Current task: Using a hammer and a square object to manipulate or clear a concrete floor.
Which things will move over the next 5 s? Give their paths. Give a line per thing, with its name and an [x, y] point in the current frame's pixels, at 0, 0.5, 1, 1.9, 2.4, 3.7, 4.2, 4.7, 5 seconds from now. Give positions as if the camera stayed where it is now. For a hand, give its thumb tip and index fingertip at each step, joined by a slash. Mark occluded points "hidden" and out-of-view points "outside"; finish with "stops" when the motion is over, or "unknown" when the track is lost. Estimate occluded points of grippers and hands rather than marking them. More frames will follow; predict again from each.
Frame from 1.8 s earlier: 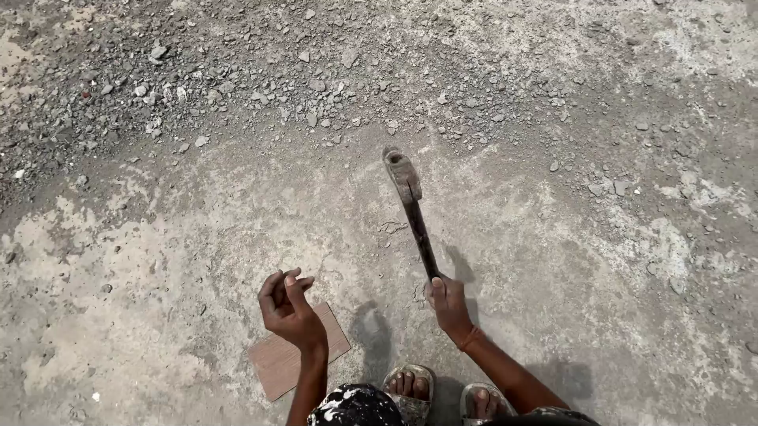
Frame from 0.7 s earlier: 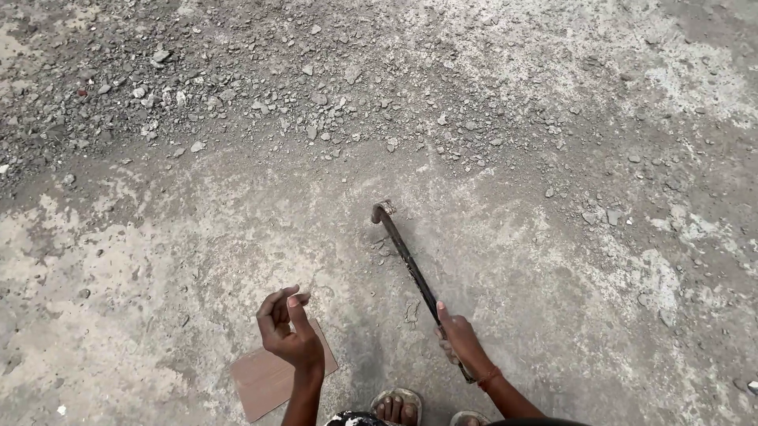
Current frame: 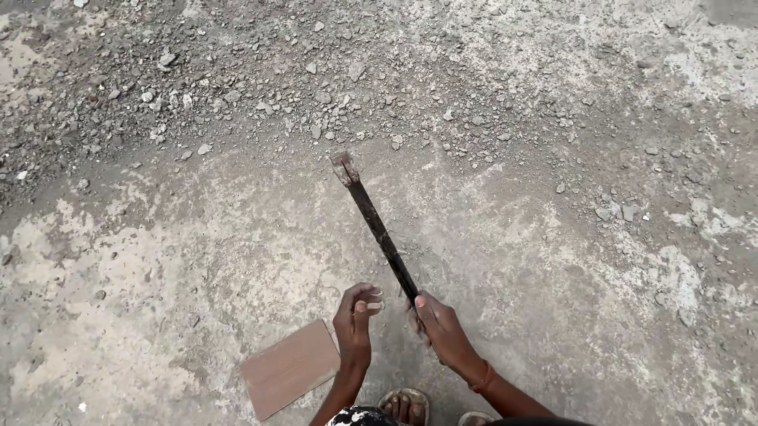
black-handled claw hammer: [384, 241] [328, 263] [310, 278] [367, 252] [368, 253] [282, 243] [208, 255] [196, 279] [288, 261]
left hand: [360, 301]/[371, 289] [312, 316]/[319, 345] [304, 324]/[304, 352] [351, 288]/[346, 305] [350, 284]/[338, 308] [282, 305]/[294, 331] [250, 319]/[280, 333] [264, 334]/[284, 350] [281, 324]/[287, 361]
right hand: [418, 297]/[406, 314] [522, 223]/[530, 229] [528, 217]/[541, 218] [556, 212]/[570, 214] [563, 204]/[575, 204] [541, 210]/[548, 208] [530, 213]/[536, 212] [521, 214]/[529, 214] [524, 215]/[527, 212]

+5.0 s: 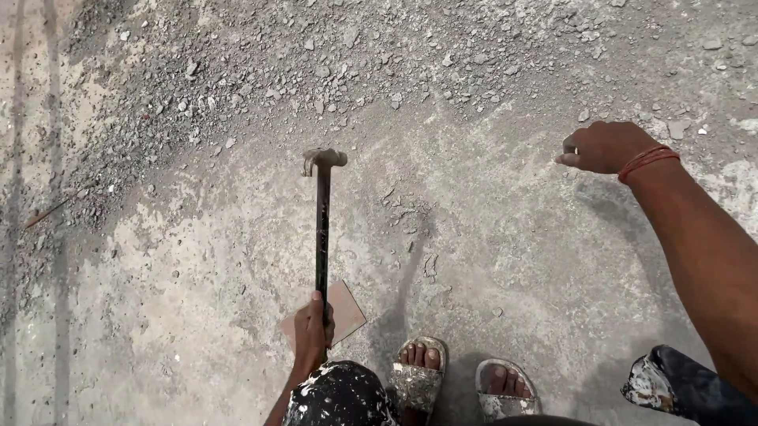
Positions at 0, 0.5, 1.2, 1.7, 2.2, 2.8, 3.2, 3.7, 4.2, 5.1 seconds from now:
black-handled claw hammer: [322, 243] [311, 254] [240, 257] [256, 234] [251, 253] [329, 273] [308, 279] [325, 248] [317, 240] [231, 203]
left hand: [321, 298]/[331, 328] [305, 305]/[320, 332] [261, 313]/[291, 326] [276, 289]/[301, 308] [288, 298]/[316, 314] [327, 312]/[336, 343] [318, 327]/[337, 340] [330, 290]/[342, 309] [322, 279]/[338, 302] [275, 243]/[303, 251]
right hand: [562, 165]/[570, 160] [554, 158]/[570, 154] [524, 171]/[541, 170] [537, 173]/[553, 171] [527, 183]/[545, 182] [528, 188]/[540, 183] [528, 191]/[543, 186] [532, 193]/[545, 189] [527, 188]/[539, 184] [522, 182]/[535, 178]

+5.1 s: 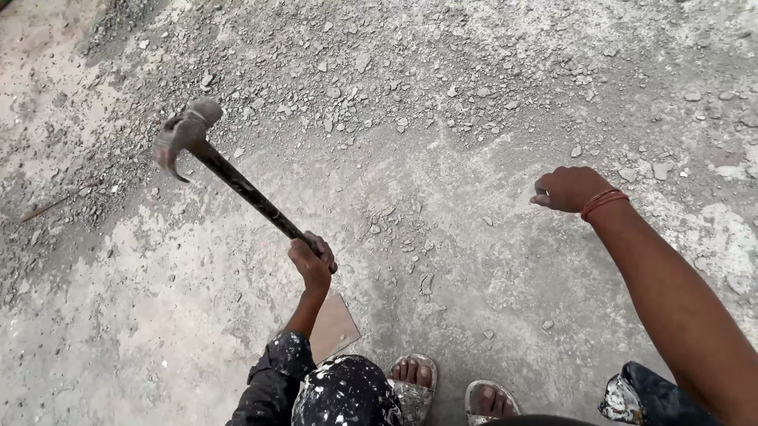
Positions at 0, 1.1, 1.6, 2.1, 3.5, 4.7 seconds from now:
black-handled claw hammer: [255, 198] [356, 247] [358, 254] [363, 237] [187, 121] [266, 210]
left hand: [294, 240]/[319, 251] [344, 270]/[346, 298] [340, 274]/[345, 303] [359, 268]/[356, 298] [253, 178]/[277, 203] [273, 259]/[290, 277]
right hand: [535, 201]/[547, 198] [531, 203]/[546, 200] [537, 205]/[553, 203] [537, 207]/[553, 205] [548, 197]/[566, 195] [548, 205]/[567, 208]

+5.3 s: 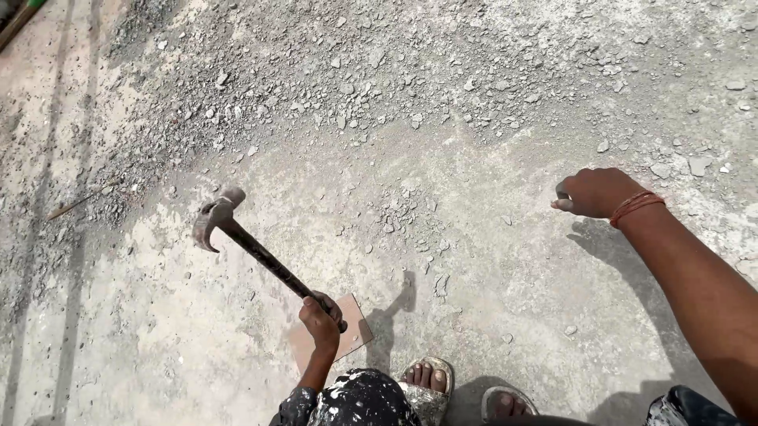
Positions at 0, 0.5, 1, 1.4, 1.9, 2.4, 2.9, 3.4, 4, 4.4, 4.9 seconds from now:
black-handled claw hammer: [270, 263] [273, 235] [231, 230] [350, 241] [317, 239] [332, 237] [348, 267] [490, 234] [591, 278] [580, 287] [586, 296]
flat rectangular scraper plate: [330, 337] [330, 337] [330, 337] [330, 337] [330, 337] [330, 337] [330, 337] [330, 337] [341, 331] [327, 312] [454, 290]
left hand: [308, 297]/[330, 307] [307, 278]/[327, 292] [274, 274]/[301, 283] [326, 286]/[335, 317] [302, 281]/[308, 312] [322, 271]/[328, 301] [344, 290]/[346, 321] [481, 307]/[470, 310] [348, 379]/[323, 313] [319, 338]/[319, 315] [437, 294]/[430, 290]
right hand: [559, 206]/[572, 203] [567, 206]/[582, 203] [563, 211]/[585, 212] [560, 215]/[582, 216] [559, 215]/[574, 214] [561, 219]/[570, 217] [559, 221]/[572, 219] [466, 262]/[470, 271] [581, 285]/[565, 299] [562, 296]/[550, 308] [565, 306]/[555, 319]

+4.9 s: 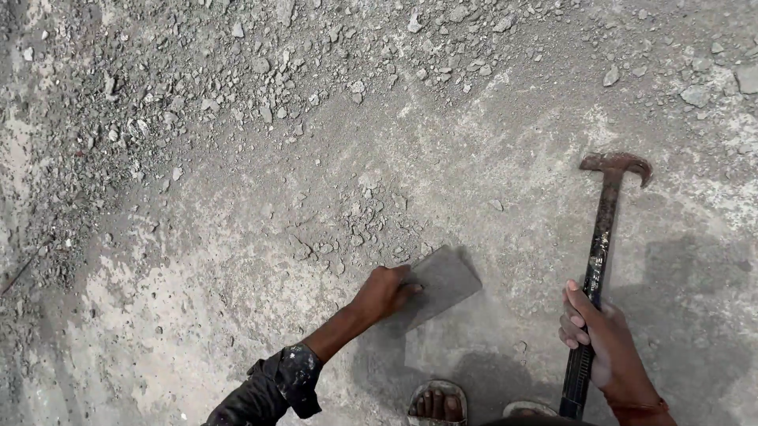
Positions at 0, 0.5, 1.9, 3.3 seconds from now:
black-handled claw hammer: [596, 266] [606, 259] [604, 245] [669, 267]
flat rectangular scraper plate: [436, 288] [290, 159] [189, 184] [314, 172]
left hand: [419, 289]/[411, 283] [284, 162]/[273, 155] [196, 185]/[186, 187] [318, 162]/[298, 148]
right hand: [571, 285]/[561, 298] [576, 287]/[573, 304] [568, 287]/[564, 300] [623, 309]/[616, 328]

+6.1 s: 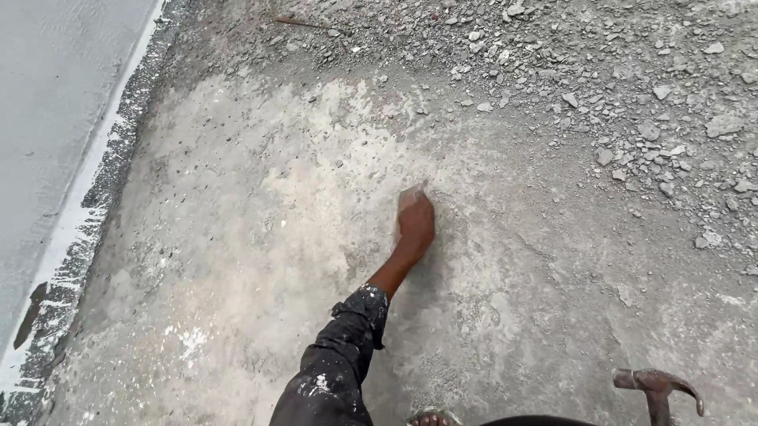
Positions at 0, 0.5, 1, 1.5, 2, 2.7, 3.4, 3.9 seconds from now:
flat rectangular scraper plate: [411, 204] [641, 361] outside outside outside outside outside outside
left hand: [426, 207]/[420, 195] [623, 363]/[632, 325] outside outside outside outside outside outside

